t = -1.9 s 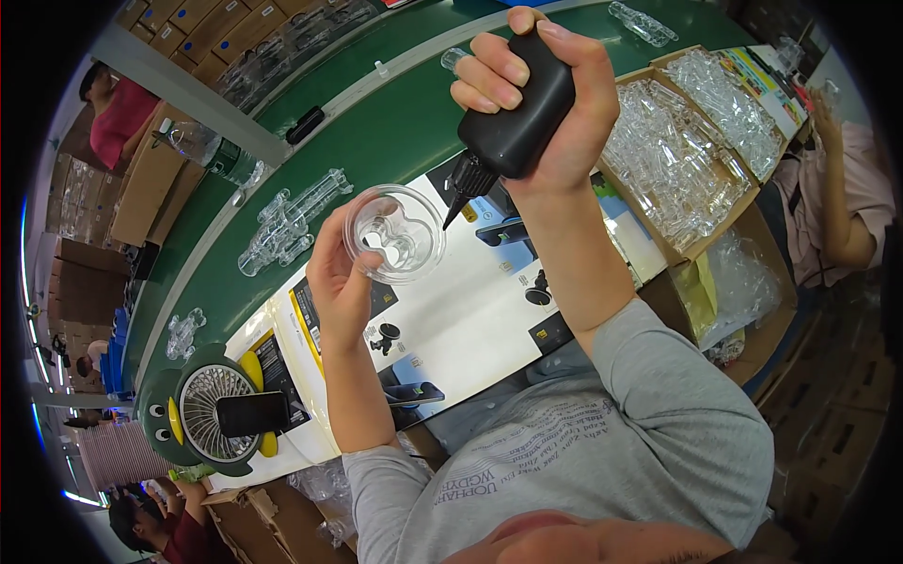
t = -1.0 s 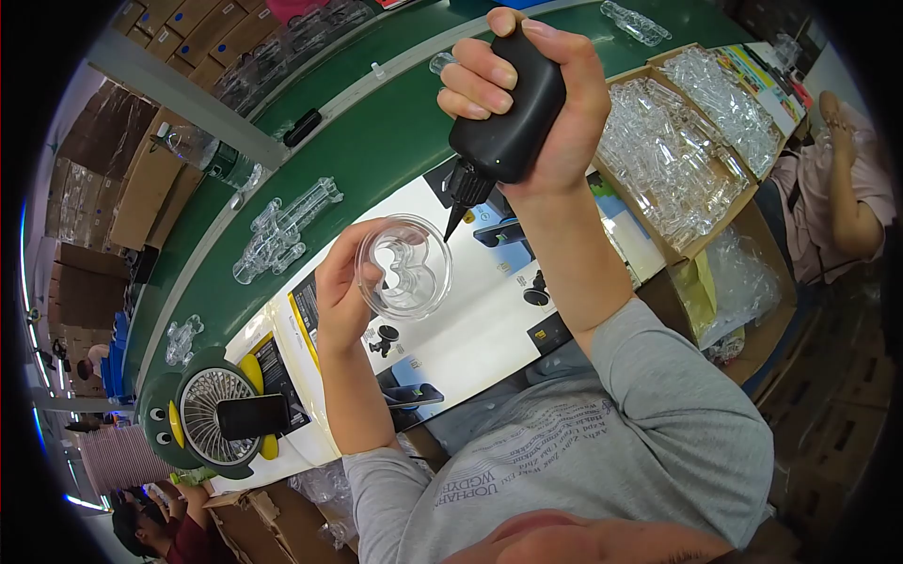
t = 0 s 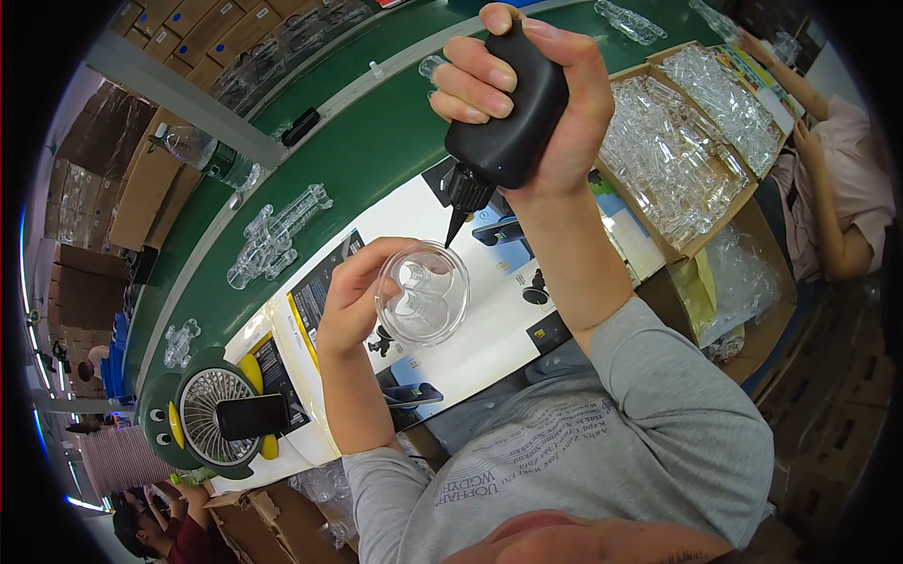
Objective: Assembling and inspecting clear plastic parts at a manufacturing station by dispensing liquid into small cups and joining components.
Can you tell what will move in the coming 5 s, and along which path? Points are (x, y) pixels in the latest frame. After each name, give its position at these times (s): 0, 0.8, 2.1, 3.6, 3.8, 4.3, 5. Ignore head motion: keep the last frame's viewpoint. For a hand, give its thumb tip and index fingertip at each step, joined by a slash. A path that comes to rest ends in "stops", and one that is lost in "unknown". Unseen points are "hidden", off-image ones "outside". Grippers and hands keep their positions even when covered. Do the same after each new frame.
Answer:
black glue squeeze bottle: (505, 117) (493, 132) (480, 156) (375, 241) stops
clear plastic legs piece with round rim: (422, 293) (443, 313) (453, 329) (323, 269) (347, 258) (440, 82) (399, 311)
clear plastic torso with arms: (430, 66) (430, 66) (430, 66) (430, 66) (430, 66) (398, 118) (283, 304)
left hand: (398, 287)/(419, 242) (420, 300)/(448, 273) (436, 318)/(464, 297) (298, 281)/(296, 251) (338, 278)/(317, 245) (332, 256)/(333, 238) (323, 263)/(342, 237)
right hand: (549, 19)/(510, 17) (540, 25)/(493, 26) (515, 58)/(457, 69) (359, 301)/(331, 246) (373, 287)/(367, 256) (417, 90)/(414, 96) (421, 292)/(388, 277)

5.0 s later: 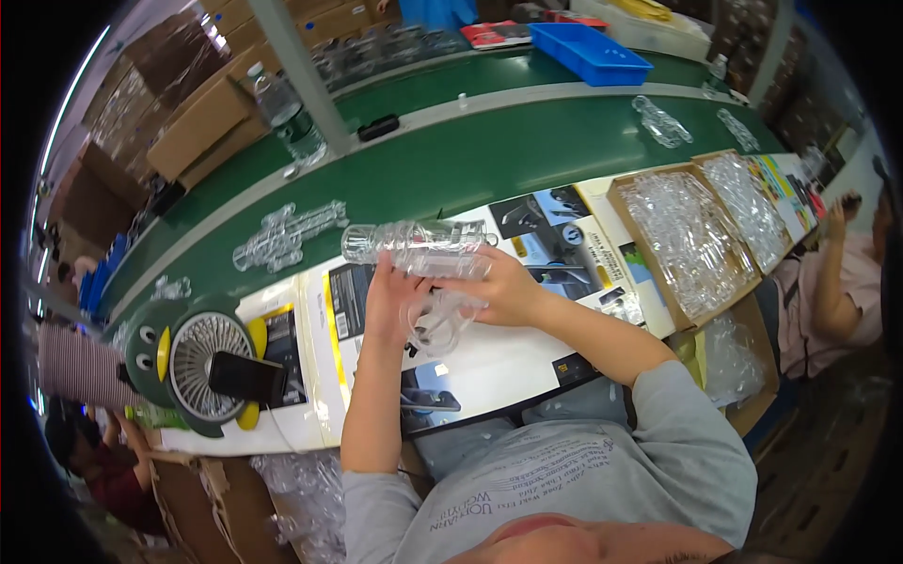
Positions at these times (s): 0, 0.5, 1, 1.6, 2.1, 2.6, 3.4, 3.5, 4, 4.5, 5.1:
clear plastic legs piece with round rim: (442, 319) (445, 288) (451, 305) (452, 306) (460, 299) (466, 294) (476, 329) (473, 331) (462, 334) (465, 331) (453, 306)
clear plastic torso with arms: (419, 248) (330, 278) (356, 283) (359, 282) (379, 284) (383, 287) (385, 286) (384, 286) (384, 290) (381, 288) (369, 300)
left hand: (381, 254)/(401, 238) (275, 278)/(297, 249) (293, 281)/(319, 240) (300, 280)/(326, 239) (332, 289)/(331, 234) (333, 290)/(325, 250) (319, 259)/(341, 243) (319, 258)/(341, 244) (331, 253)/(348, 246) (323, 256)/(338, 245) (291, 285)/(306, 255)
right hand: (464, 308)/(443, 284) (464, 322)/(451, 289) (456, 320)/(438, 309) (456, 324)/(444, 315) (464, 334)/(446, 284) (471, 322)/(454, 277) (455, 328)/(432, 337) (453, 328)/(433, 336) (444, 321)/(436, 334) (444, 324)/(436, 329) (450, 338)/(449, 289)

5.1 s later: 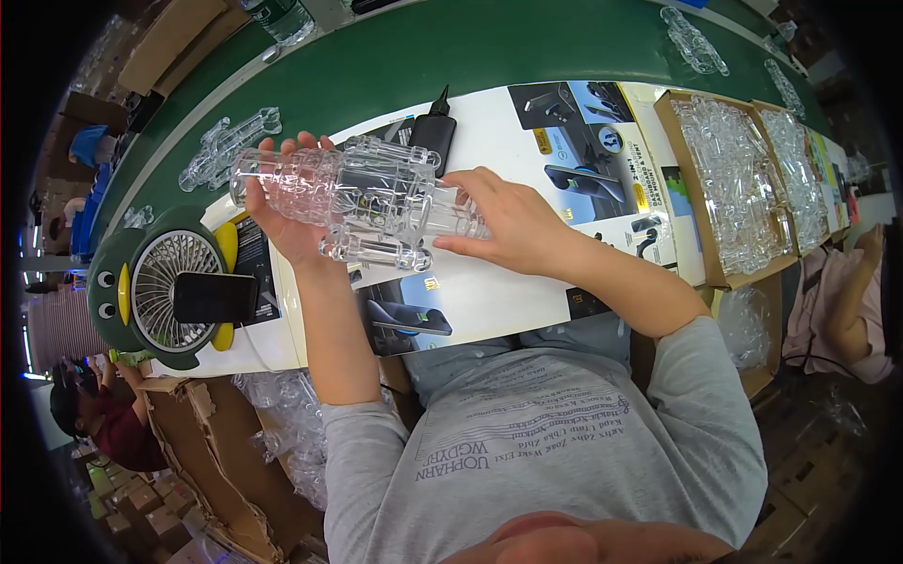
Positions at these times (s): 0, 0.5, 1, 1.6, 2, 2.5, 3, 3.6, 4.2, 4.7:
black glue squeeze bottle: (430, 138) (430, 138) (430, 138) (430, 138) (430, 138) (430, 138) (430, 138) (430, 138) (409, 164) (400, 165)
clear plastic legs piece with round rim: (454, 211) (454, 218) (486, 166) (507, 172) (522, 130) (564, 37) (561, 10) (504, 11) stops
clear plastic torso with arms: (346, 195) (347, 203) (361, 166) (364, 165) (391, 131) (491, 32) (479, 19) (425, 29) stops
left hand: (246, 184)/(268, 143) (248, 192)/(274, 153) (273, 172)/(296, 123) (287, 169)/(309, 133) (321, 148)/(333, 114) (337, 134)/(336, 125) (366, 130)/(363, 119) (346, 432)/(349, 429) (363, 408)/(352, 394) (377, 401)/(337, 401)
right hand: (448, 245)/(452, 182) (442, 252)/(452, 191) (473, 196)/(470, 141) (480, 192)/(471, 137) (501, 150)/(501, 97) (553, 54)/(551, 23) (566, 42)/(542, 15) (546, 177)/(516, 163) (475, 119)/(417, 132) (449, 139)/(403, 125)

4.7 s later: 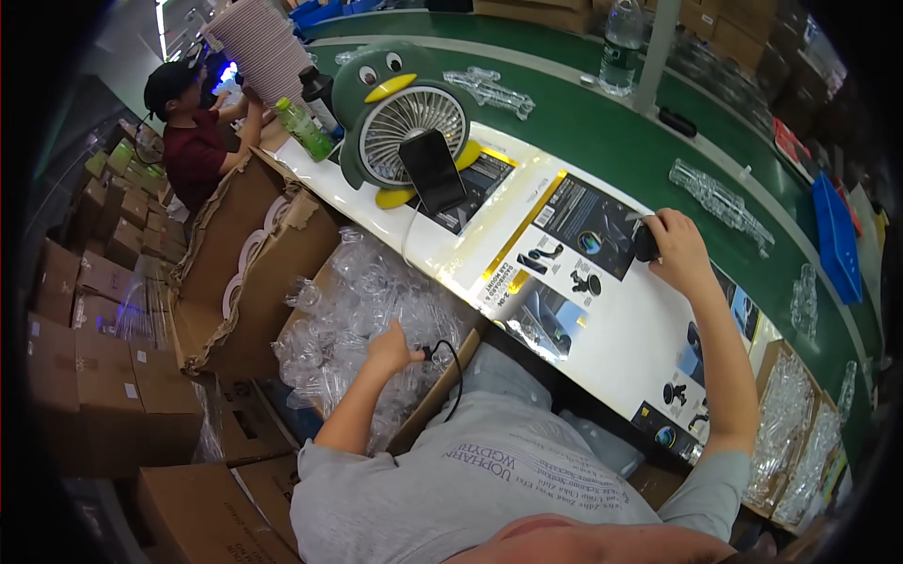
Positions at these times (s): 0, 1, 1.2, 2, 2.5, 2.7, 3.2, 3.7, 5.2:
black glue squeeze bottle: (646, 241) (782, 273) (778, 273) (769, 277) (756, 270) (755, 270) (755, 268) (758, 267) hidden
clear plastic legs piece with round rim: hidden (654, 240) (659, 248) (653, 257) (651, 258) (651, 258) (650, 258) (649, 260) (659, 264)
left hand: (420, 357)/(390, 326) (672, 257)/(671, 224) (660, 273)/(671, 226) (664, 282)/(665, 240) (661, 284)/(666, 243) (662, 284)/(668, 243) (663, 281)/(666, 242) (663, 281)/(665, 247) (663, 290)/(670, 245)
right hand: (661, 254)/(651, 221) (826, 263)/(805, 250) (820, 260)/(799, 249) (813, 263)/(790, 256) (799, 250)/(774, 246) stops

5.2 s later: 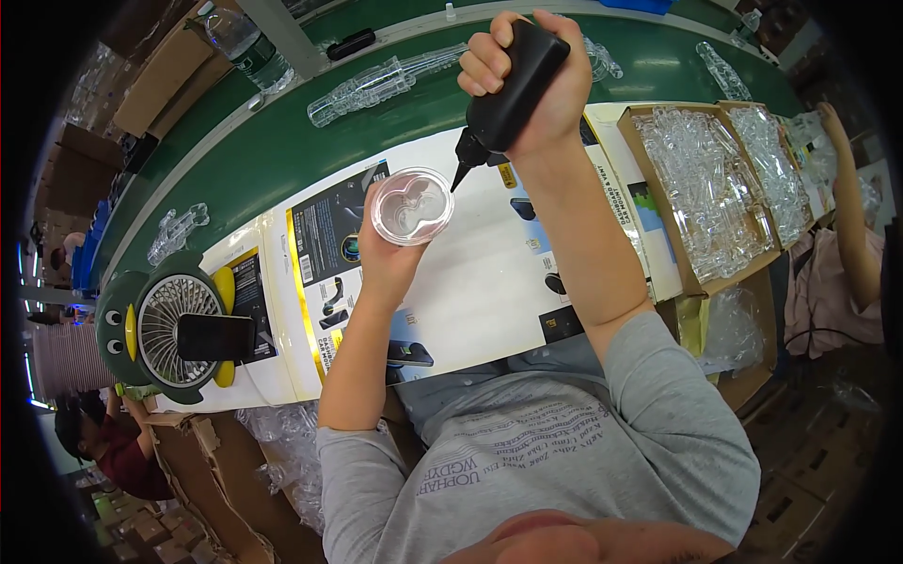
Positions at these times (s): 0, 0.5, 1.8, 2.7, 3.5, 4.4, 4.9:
black glue squeeze bottle: hidden (525, 84) (522, 87) (512, 96) (504, 102) (484, 123) (476, 129)
clear plastic legs piece with round rim: (413, 207) (419, 204) (427, 223) (431, 256) (438, 268) (457, 286) (465, 288)
left hand: (443, 222)/(405, 179) (442, 224)/(400, 181) (407, 214)/(421, 187) (416, 235)/(437, 232) (436, 246)/(455, 232) (458, 272)/(473, 261) (459, 269)/(479, 267)

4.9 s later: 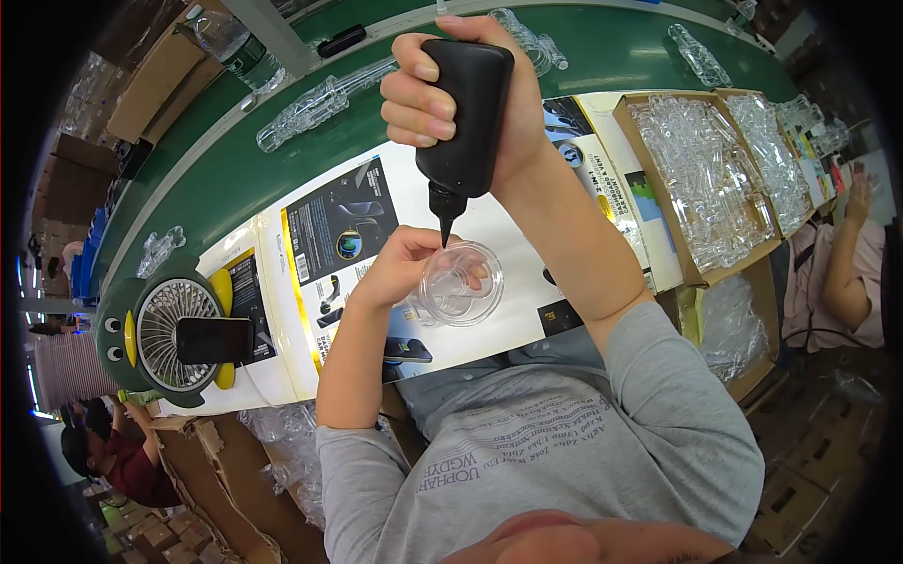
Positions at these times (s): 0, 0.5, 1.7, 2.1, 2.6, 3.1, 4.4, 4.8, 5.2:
black glue squeeze bottle: (463, 121) (408, 101) (406, 145) stops
clear plastic legs piece with round rim: (460, 283) (428, 275) (516, 52) (558, 53) (549, 39) (380, 252) (434, 256) (426, 227) (419, 235)
clear plastic torso with arms: (531, 44) (531, 44) (531, 44) (506, 40) (491, 34) (294, 194) (294, 243) (299, 233) (298, 234)
left hand: (453, 264)/(474, 262) (425, 254)/(447, 244) (302, 185)/(294, 168) (304, 185)/(308, 166) (314, 181)/(325, 161) (276, 191)/(312, 164) (242, 217)/(272, 175) (264, 202)/(283, 171) (268, 208)/(279, 178)
right hand: (453, 21)/(446, 74) (407, 72)/(407, 80) (473, 49)/(471, 52) (549, 34)/(530, 30) (534, 34)/(518, 33) (411, 242)/(369, 200) (415, 261)/(409, 258) (434, 261)/(425, 209) (429, 266)/(419, 208)

